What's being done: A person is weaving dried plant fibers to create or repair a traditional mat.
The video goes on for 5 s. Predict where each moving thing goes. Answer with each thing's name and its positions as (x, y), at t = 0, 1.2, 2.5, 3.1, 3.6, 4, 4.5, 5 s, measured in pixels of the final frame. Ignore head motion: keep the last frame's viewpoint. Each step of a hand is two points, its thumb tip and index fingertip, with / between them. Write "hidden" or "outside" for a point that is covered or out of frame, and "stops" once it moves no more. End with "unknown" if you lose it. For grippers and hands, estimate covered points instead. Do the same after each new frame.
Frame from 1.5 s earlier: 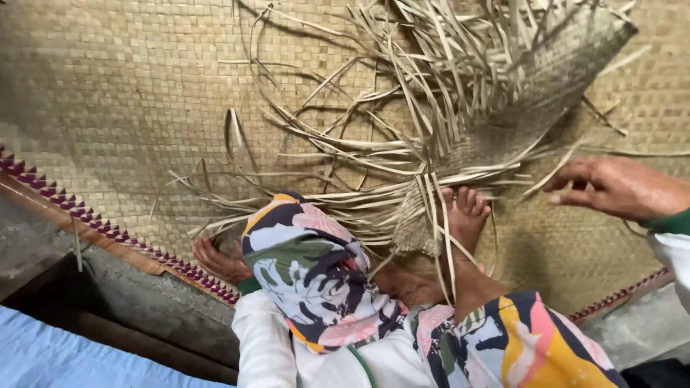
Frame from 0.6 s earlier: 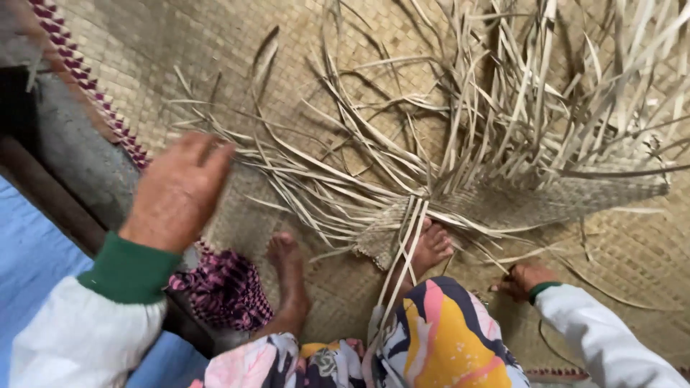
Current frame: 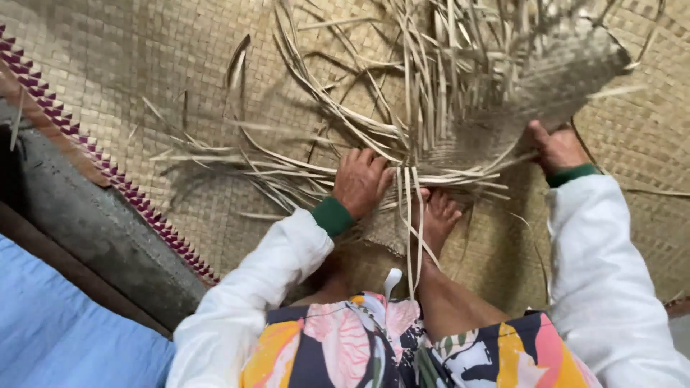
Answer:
partly woven straw mat with loose strands: (458, 138) (388, 141) (388, 151) (386, 149) (386, 159) (385, 147) (389, 146) (391, 145)
left hand: (394, 173)/(383, 166) (366, 190)/(361, 190) (360, 195)/(360, 193) (364, 196)/(363, 193) stops
right hand: (537, 125)/(533, 135) (380, 194)/(367, 179) (376, 213)/(385, 208) (400, 164)/(408, 165) (409, 180)/(383, 179) (376, 183)/(371, 175) (375, 185)/(376, 181) (367, 182)/(365, 182)

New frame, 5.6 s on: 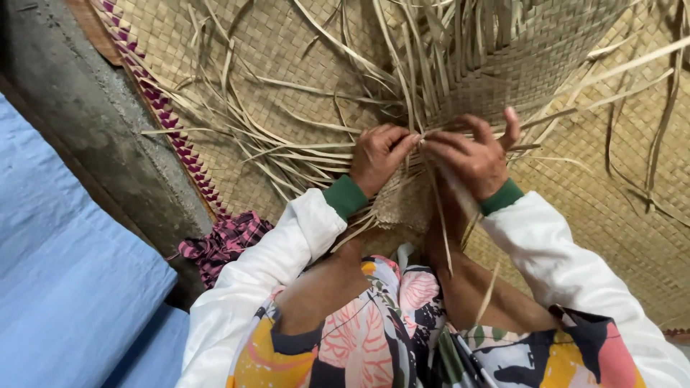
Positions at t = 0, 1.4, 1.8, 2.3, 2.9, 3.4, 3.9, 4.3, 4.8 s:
left hand: (415, 139)/(415, 141) (425, 139)/(418, 127) (415, 140)/(401, 129) (385, 165)/(394, 159) (398, 135)/(398, 131) (408, 137)/(406, 135) stops
right hand: (436, 143)/(428, 142) (430, 138)/(431, 121) (468, 161)/(467, 150) (404, 156)/(416, 158) (407, 148)/(417, 165) (440, 124)/(450, 129) (427, 138)/(423, 130) (430, 142)/(425, 143) (425, 111)/(429, 118)

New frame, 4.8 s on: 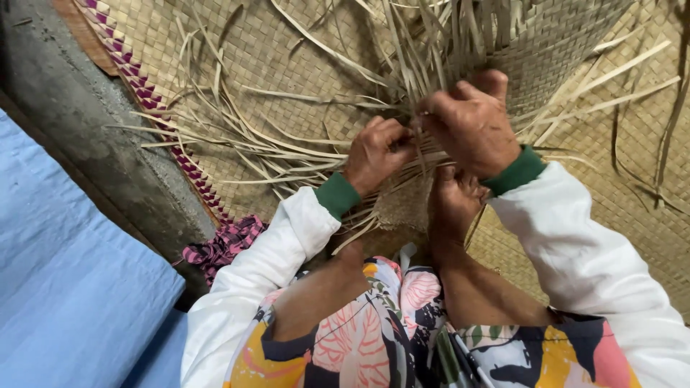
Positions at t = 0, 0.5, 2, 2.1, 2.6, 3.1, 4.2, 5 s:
left hand: (407, 142)/(405, 141) (419, 129)/(419, 138) (420, 133)/(412, 129) (426, 133)/(414, 124) (426, 133)/(409, 129) (409, 130)/(403, 133) (409, 133)/(415, 130) (418, 133)/(426, 130)
right hand: (424, 111)/(428, 118) (434, 150)/(430, 140) (436, 138)/(445, 127) (431, 163)/(432, 157) (412, 158)/(428, 157) (440, 127)/(449, 128) (434, 148)/(425, 142) (444, 136)/(434, 133)

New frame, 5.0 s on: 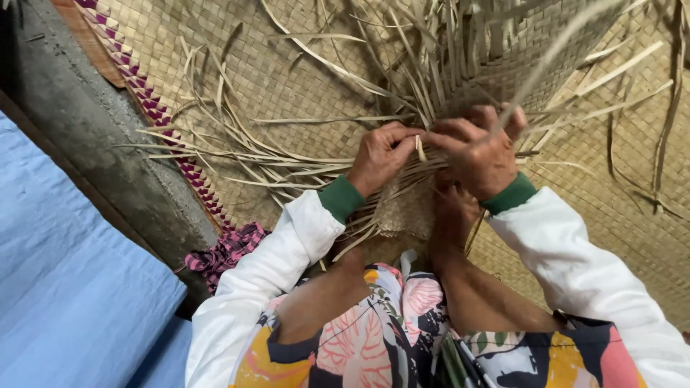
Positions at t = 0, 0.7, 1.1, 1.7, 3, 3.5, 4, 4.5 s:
left hand: (415, 140)/(423, 136) (418, 134)/(426, 134) (419, 136)/(417, 130) (423, 140)/(421, 132) (422, 122)/(408, 133) (408, 138)/(399, 141) (410, 138)/(399, 142) (416, 136)/(414, 139)
right hand: (440, 142)/(430, 139) (440, 146)/(435, 140) (425, 120)/(418, 116) (431, 142)/(434, 129) (445, 146)/(452, 142) (428, 152)/(443, 154) (538, 89)/(550, 101) (436, 126)/(432, 129)

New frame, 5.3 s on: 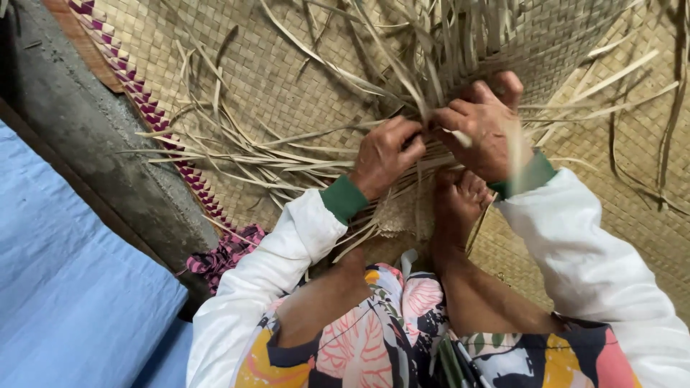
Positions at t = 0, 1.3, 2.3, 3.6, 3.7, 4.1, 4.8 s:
partly woven straw mat with loose strands: (459, 93) (459, 95) (504, 119) (453, 90) (455, 83) (461, 77) (452, 74)
left hand: (418, 133)/(419, 127) (417, 150)/(403, 168) (516, 280)/(502, 225) (405, 142)/(389, 114) (418, 130)/(399, 118) (424, 124)/(415, 121) (417, 117)/(411, 116)
right hand: (434, 122)/(432, 116) (440, 153)/(435, 136) (488, 175)/(495, 164) (443, 139)/(452, 121) (448, 145)/(446, 127) (429, 142)/(431, 133) (423, 135)/(433, 132)

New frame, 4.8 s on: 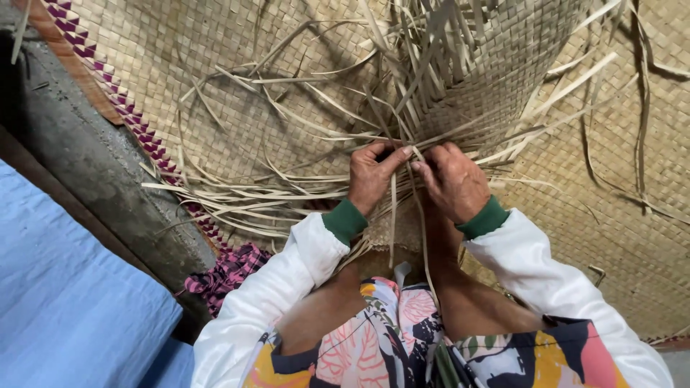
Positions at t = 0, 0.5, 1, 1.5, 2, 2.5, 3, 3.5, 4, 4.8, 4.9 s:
partly woven straw mat with loose strands: (442, 108) (450, 113) (451, 120) (458, 116) (433, 111) (435, 109) (434, 105) (433, 103) (437, 102) stops
left hand: (411, 149)/(406, 148) (412, 150)/(404, 154) (417, 152)/(399, 146) (390, 208)/(384, 205) (387, 146)/(385, 142) (398, 150)/(395, 148) (398, 150)/(397, 146) (399, 149)/(403, 143) (403, 151)/(404, 143) (412, 142)/(408, 140) (411, 139)/(405, 145)
right hand: (418, 164)/(427, 161) (422, 163)/(434, 163) (419, 160)/(428, 150) (421, 172)/(431, 169) (409, 164)/(420, 160) (471, 114)/(481, 121) (417, 136)/(415, 139) (415, 143)/(409, 141) (417, 147)/(416, 138) (425, 147)/(424, 127) (428, 152)/(428, 143)

